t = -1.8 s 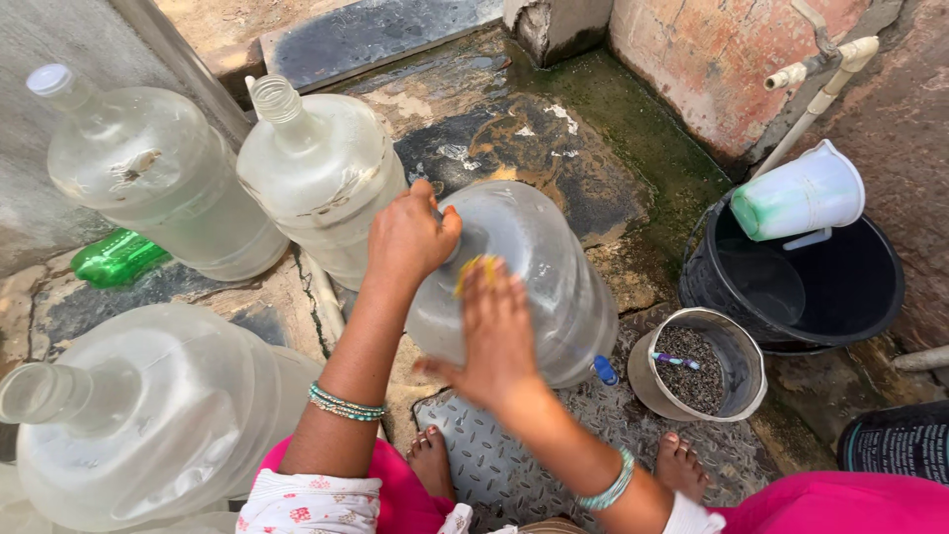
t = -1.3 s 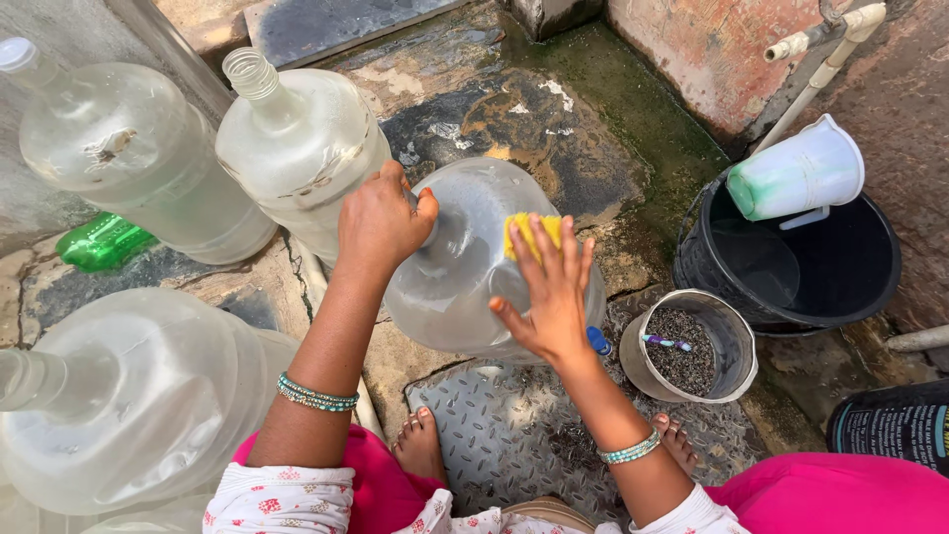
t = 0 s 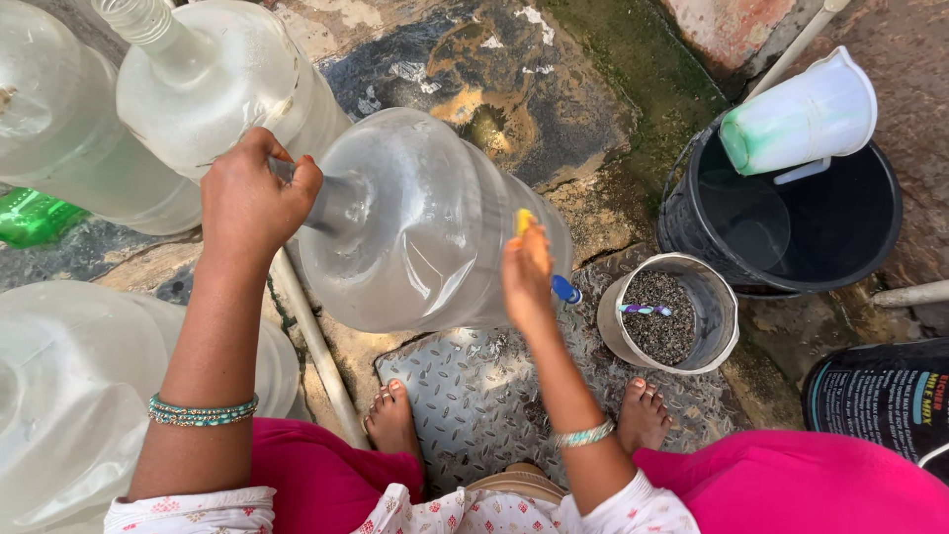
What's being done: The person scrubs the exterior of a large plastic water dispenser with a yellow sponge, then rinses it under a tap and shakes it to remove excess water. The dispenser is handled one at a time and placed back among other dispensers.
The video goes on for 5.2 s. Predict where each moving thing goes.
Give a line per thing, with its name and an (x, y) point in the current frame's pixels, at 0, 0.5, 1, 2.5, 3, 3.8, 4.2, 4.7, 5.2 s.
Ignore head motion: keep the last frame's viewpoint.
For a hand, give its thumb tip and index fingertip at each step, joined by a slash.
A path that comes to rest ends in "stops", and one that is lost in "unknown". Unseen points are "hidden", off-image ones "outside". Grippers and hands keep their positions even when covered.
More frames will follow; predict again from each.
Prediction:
large clear water dispenser with blue tap: (430, 225) (423, 223) (421, 221) (422, 259) (441, 248) (425, 248) (421, 274) (409, 281) (455, 278)
yellow sponge: (526, 225) (521, 257) (552, 294) hidden (541, 260) (537, 275) (514, 202) (492, 260) (564, 204)
left hand: (304, 165)/(279, 165) (286, 166)/(265, 165) (282, 164)/(259, 164) (519, 227)/(476, 176) (515, 226)/(475, 172) (508, 215)/(468, 163) (480, 223)/(462, 210) (372, 239)/(330, 214) (396, 259)/(372, 240)
right hand: (518, 243)/(535, 228) (501, 271)/(528, 252) (550, 288)/(547, 285) (541, 280)/(540, 283) (558, 250)/(527, 254) (560, 265)/(536, 272) (519, 208)/(524, 188) (458, 298)/(486, 249) (545, 226)/(572, 188)

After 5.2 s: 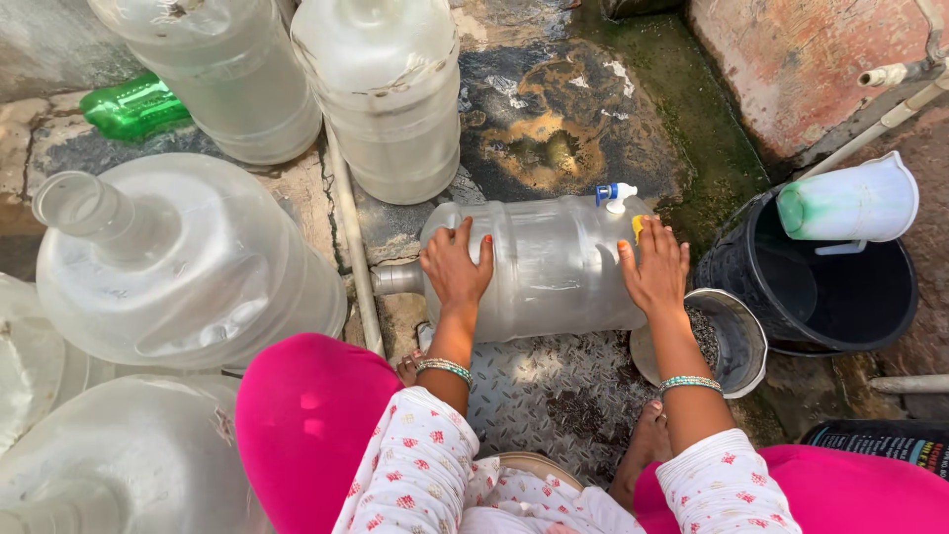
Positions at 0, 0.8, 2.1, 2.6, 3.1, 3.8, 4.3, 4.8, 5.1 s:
large clear water dispenser with blue tap: (534, 270) (542, 259) (548, 256) (558, 271) (562, 268) (556, 263) (550, 258) (549, 278) (544, 276)
yellow sponge: (642, 228) (623, 224) (668, 257) (677, 232) (530, 239) (544, 272) (674, 255) (670, 249) (557, 232)
left hand: (486, 240)/(466, 219) (472, 231)/(469, 218) (462, 249)/(451, 208) (467, 235)/(442, 210) (469, 220)/(452, 207) (468, 217)/(456, 207) (438, 242)/(428, 226) (466, 239)/(432, 224) (469, 237)/(438, 221)
right hand: (622, 243)/(650, 217) (585, 243)/(613, 218) (641, 271)/(666, 258) (650, 235)/(677, 237) (514, 273)/(534, 237) (523, 308)/(548, 266) (643, 246)/(664, 259) (656, 242)/(663, 246) (532, 251)/(557, 223)

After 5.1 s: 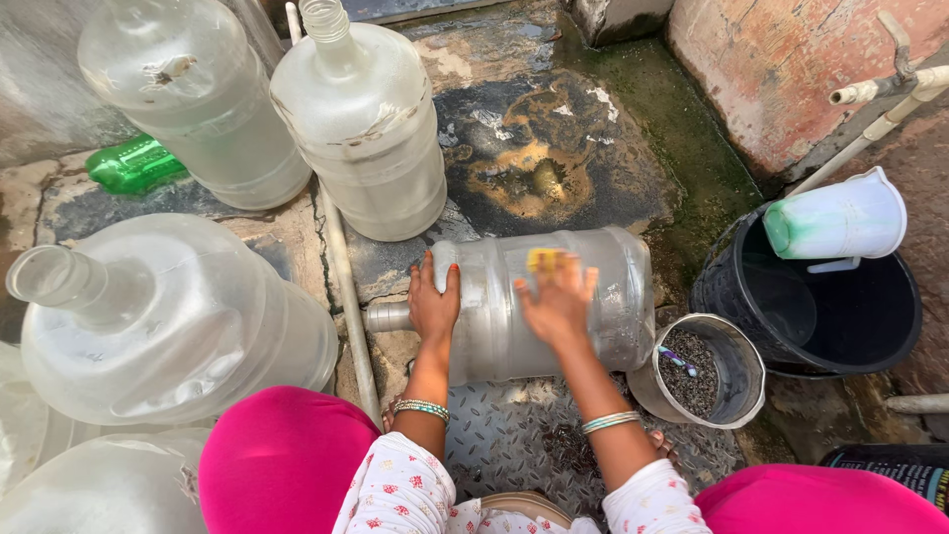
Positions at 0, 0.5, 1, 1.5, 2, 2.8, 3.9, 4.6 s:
large clear water dispenser with blue tap: (534, 306) (540, 310) (548, 303) (546, 295) (545, 278) (535, 295) (546, 261) (547, 255)
yellow sponge: (544, 261) (624, 244) (583, 278) (486, 307) (653, 298) (639, 230) (573, 239) (494, 276)
left hand: (456, 269)/(427, 253) (450, 265)/(437, 254) (453, 260)/(440, 246) (449, 256)/(436, 244) (429, 263)/(424, 251) (439, 260)/(412, 266) (476, 256)/(450, 220) (470, 246)/(459, 224)
right hand: (519, 281)/(544, 252) (595, 240)/(619, 236) (538, 301)/(564, 268) (460, 361)/(473, 311) (625, 305)/(662, 296) (626, 235)/(646, 244) (531, 268)/(559, 237) (487, 316)/(494, 277)

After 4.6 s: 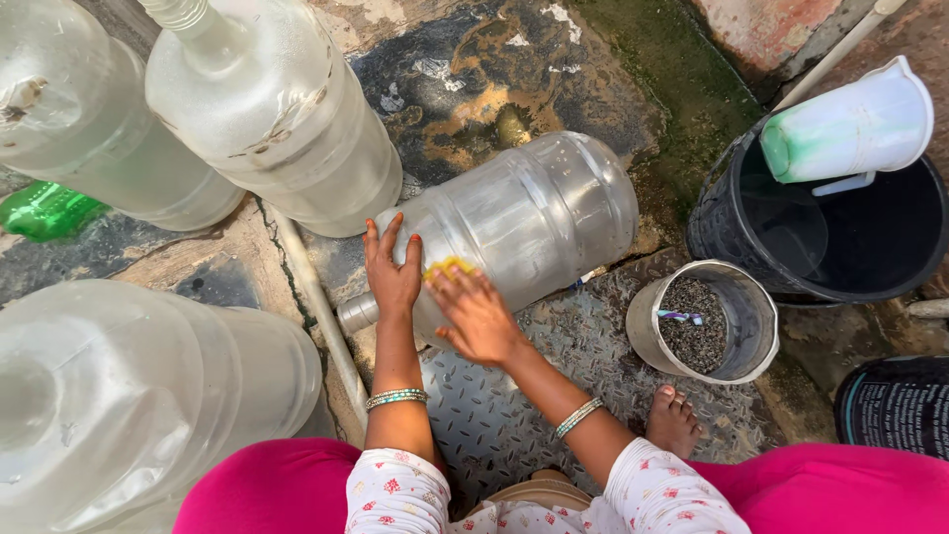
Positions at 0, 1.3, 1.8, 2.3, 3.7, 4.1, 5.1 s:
large clear water dispenser with blue tap: (504, 233) (521, 271) (519, 273) (521, 273) (518, 264) (514, 262) (490, 263)
yellow sponge: (448, 271) (454, 273) (550, 224) (502, 202) (451, 304) (630, 284) (511, 376)
left hand: (417, 241)/(400, 217) (404, 264)/(380, 251) (413, 259)/(386, 250) (415, 258)/(391, 249) (391, 269)/(385, 256) (381, 276)/(357, 284) (313, 227)/(316, 224)
right hand: (450, 317)/(448, 272) (454, 309)/(455, 269) (503, 278)/(536, 220) (461, 226)/(480, 198) (434, 363)/(445, 312) (603, 302)/(621, 281) (657, 232)/(636, 240)

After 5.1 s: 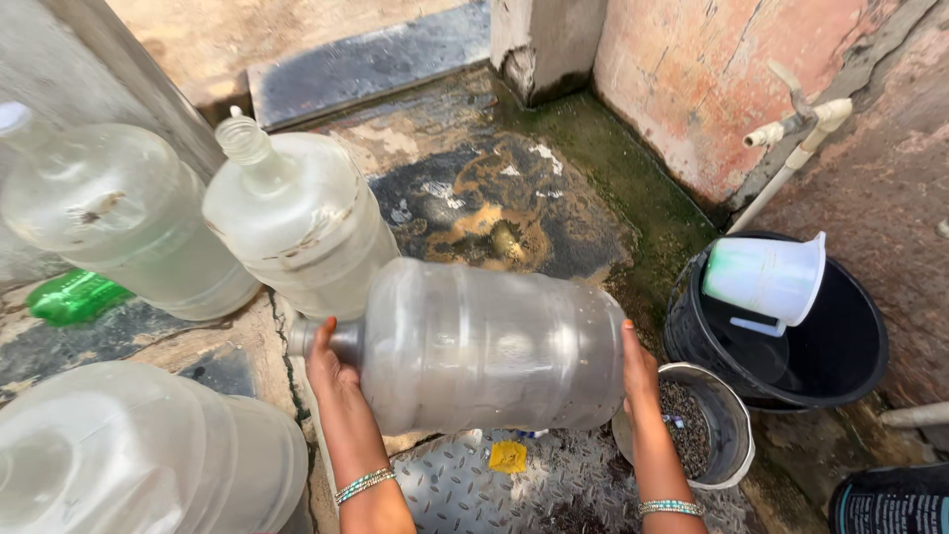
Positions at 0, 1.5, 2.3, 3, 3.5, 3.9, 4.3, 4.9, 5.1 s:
large clear water dispenser with blue tap: (486, 349) (472, 377) (442, 360) (487, 327) (442, 377) (479, 311) (506, 341) (507, 364) (503, 320)
left hand: (332, 311)/(333, 308) (290, 282)/(270, 257) (107, 387)/(117, 319) (197, 404)/(187, 336) (257, 323)/(253, 296) (157, 369)/(169, 320) (65, 506)/(80, 417) outside/(38, 441) (92, 453)/(56, 352)
right hand: (634, 325)/(618, 331) (636, 352)/(626, 353) (675, 370)/(643, 345) (704, 376)/(665, 347) (630, 372)/(606, 359) (693, 360)/(663, 328) (760, 376)/(722, 327) (790, 376)/(743, 319) (767, 376)/(757, 331)

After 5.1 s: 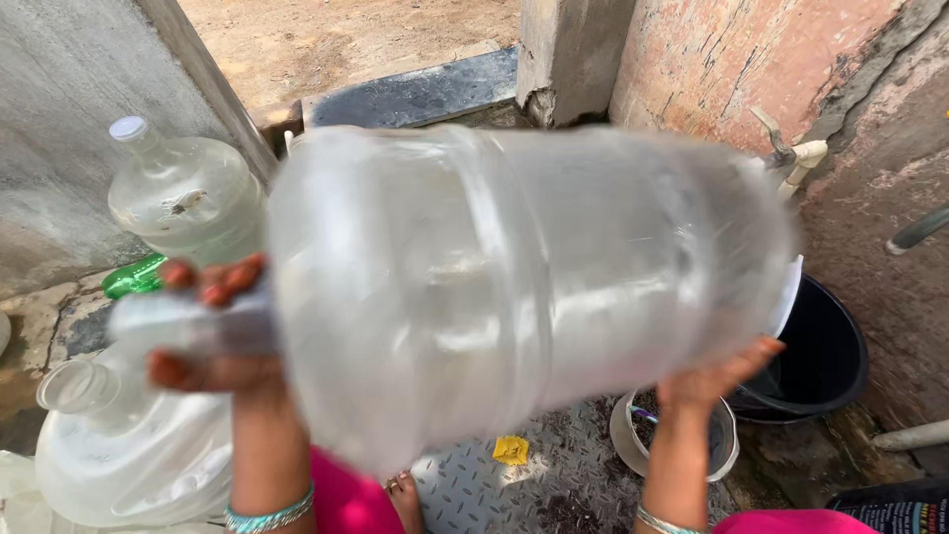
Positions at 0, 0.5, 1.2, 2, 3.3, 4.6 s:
large clear water dispenser with blue tap: (512, 282) (566, 249) (571, 330) (576, 193) (564, 316) (577, 180)
left hand: (241, 323)/(223, 259) (336, 268)/(352, 265) (396, 290)/(391, 309) (304, 214)/(309, 218) (378, 268)/(378, 302) (284, 220)/(282, 218)
right hand: (730, 351)/(730, 323) (728, 216)/(753, 226) (707, 278)/(726, 307) (829, 234)/(767, 218) (716, 246)/(694, 262) (835, 280)/(812, 237)

